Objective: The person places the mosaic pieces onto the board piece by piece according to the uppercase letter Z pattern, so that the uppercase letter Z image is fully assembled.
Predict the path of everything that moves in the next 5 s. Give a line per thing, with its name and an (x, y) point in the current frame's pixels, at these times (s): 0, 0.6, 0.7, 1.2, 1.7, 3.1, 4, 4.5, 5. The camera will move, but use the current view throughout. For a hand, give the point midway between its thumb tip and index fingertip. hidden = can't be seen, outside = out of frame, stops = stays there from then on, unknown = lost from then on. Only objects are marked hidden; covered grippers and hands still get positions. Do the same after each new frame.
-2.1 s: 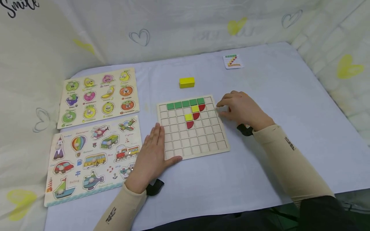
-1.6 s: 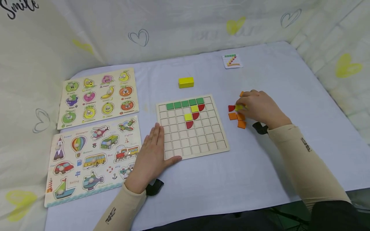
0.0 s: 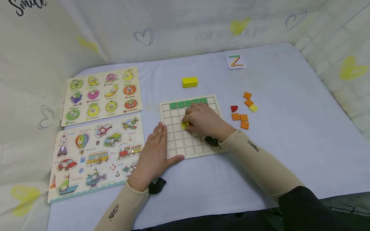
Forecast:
red quarter-circle tile: (234, 108) (234, 108) (234, 108) (234, 108) (234, 109) (186, 132) stops
right hand: (190, 127) (197, 123) (203, 120) (233, 111) (240, 111) (190, 135) (229, 112) (257, 110) (255, 111)

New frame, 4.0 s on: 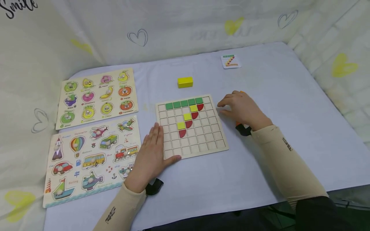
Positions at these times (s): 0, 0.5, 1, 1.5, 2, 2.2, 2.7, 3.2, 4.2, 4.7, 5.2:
yellow square tile: (249, 106) (250, 106) (246, 107) (204, 119) (176, 133) stops
orange square tile: (235, 116) (235, 116) (235, 116) (235, 116) (235, 116) (235, 116) (235, 116) (235, 116) (229, 118) (191, 136) (175, 143)
right hand: (225, 111) (252, 108) (250, 110) (209, 121) (182, 134) (180, 136) (181, 136) (204, 126) (235, 119) (195, 136) (180, 143)

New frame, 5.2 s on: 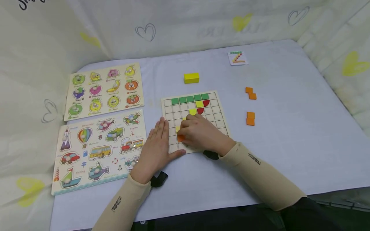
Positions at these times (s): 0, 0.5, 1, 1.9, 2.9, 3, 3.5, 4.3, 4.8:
orange square tile: (250, 121) (250, 121) (246, 123) (239, 125) (190, 137) stops
orange square tile: (251, 116) (251, 116) (251, 116) (251, 116) (251, 116) (251, 116) (251, 116) (262, 115) (253, 115)
right hand: (185, 138) (200, 133) (239, 127) (244, 127) (194, 137) (193, 137) (213, 130) (263, 119) (255, 119)

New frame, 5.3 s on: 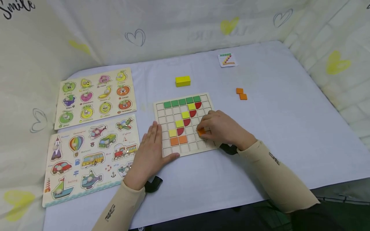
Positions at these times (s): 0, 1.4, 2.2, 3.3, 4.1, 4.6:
orange square tile: (201, 132) (191, 138) stops
orange square tile: (243, 97) (243, 97) (243, 96) (202, 134) (199, 136) (199, 136)
right hand: (205, 134) (217, 116) (247, 98) (205, 136) (213, 123) (234, 101)

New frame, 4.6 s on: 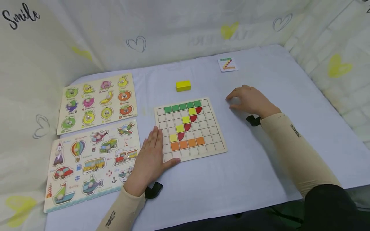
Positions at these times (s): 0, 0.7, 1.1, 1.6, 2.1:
orange square tile: (246, 94) (250, 94) (240, 101) (215, 125) (207, 136)
right hand: (235, 104) (254, 94) (244, 104) (219, 128) (210, 139)

